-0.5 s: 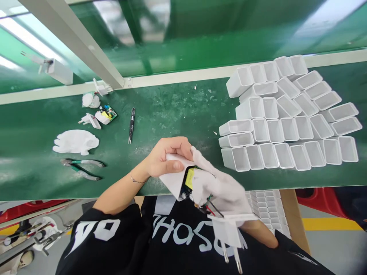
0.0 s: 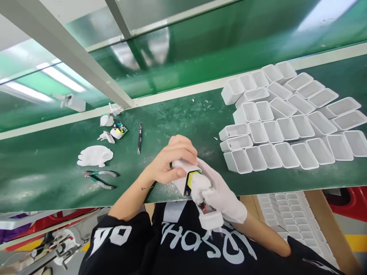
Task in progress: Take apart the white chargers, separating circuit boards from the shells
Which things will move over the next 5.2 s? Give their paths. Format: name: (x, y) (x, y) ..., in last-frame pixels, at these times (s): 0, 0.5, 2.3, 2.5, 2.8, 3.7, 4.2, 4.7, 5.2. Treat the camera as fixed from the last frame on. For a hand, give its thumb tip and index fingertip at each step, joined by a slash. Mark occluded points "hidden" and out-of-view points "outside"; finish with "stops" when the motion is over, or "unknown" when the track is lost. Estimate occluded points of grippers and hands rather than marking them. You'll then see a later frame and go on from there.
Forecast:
white charger shell: (183, 176) (182, 176) (175, 182) (172, 184) (162, 181) (147, 146) (156, 154) (168, 170) (163, 180)
circuit board with wired white plug cap: (196, 186) (186, 183) (175, 184) (173, 183) hidden hidden hidden (166, 172) (161, 187)
left hand: (187, 184)/(193, 169) (181, 185)/(186, 165) (184, 205)/(179, 171) (184, 202)/(178, 173) (179, 196)/(171, 170) (123, 144)/(156, 136) (136, 162)/(158, 138) (160, 180)/(166, 167) (167, 186)/(166, 167)
right hand: (189, 189)/(177, 162) (178, 182)/(173, 166) unknown

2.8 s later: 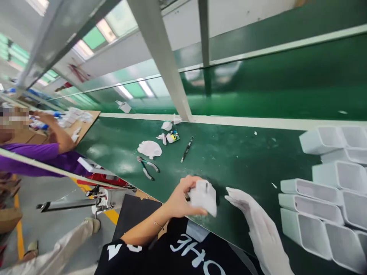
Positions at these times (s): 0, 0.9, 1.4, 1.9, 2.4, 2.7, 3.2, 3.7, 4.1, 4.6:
white charger shell: (202, 196) (206, 160) (213, 171) (209, 189) (202, 196) (201, 190) (199, 189) (201, 186) (226, 192) (233, 194)
circuit board with wired white plug cap: hidden hidden hidden (206, 190) (198, 200) (195, 195) (194, 192) (199, 189) (226, 196) (231, 200)
left hand: (216, 222)/(213, 190) (188, 149)/(218, 155) (200, 170)/(216, 156) (197, 193)/(210, 185) (202, 203)/(210, 186) (204, 203)/(205, 183) (201, 199)/(200, 181) (203, 195)/(206, 178) (219, 197)/(238, 180) (221, 196)/(243, 190)
right hand: (245, 211)/(236, 197) (236, 212)/(224, 198) (232, 210)/(223, 198) (257, 205)/(235, 199) (261, 202)/(236, 198) (261, 204)/(237, 199) (258, 203)/(237, 199) (259, 206)/(237, 200) (257, 194)/(240, 179) (239, 195)/(233, 199)

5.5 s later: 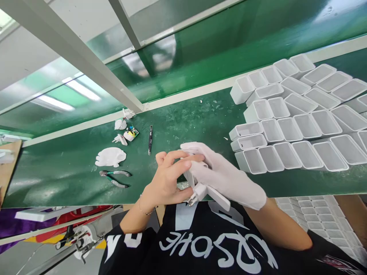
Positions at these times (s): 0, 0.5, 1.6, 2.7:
white charger shell: (195, 173) (195, 170) (191, 158) (173, 144)
left hand: (196, 179)/(193, 162) (199, 181)/(183, 153) (197, 172)/(178, 141) (155, 139)/(178, 134)
right hand: (185, 166)/(182, 152) (189, 168)/(182, 153) (186, 178)/(183, 173) (218, 150)/(204, 158)

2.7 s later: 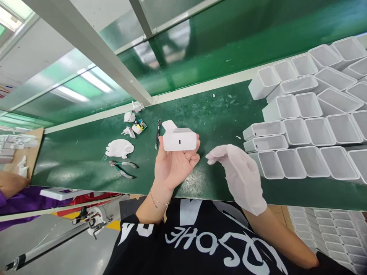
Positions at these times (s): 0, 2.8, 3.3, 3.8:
white charger shell: (180, 140) (120, 89) stops

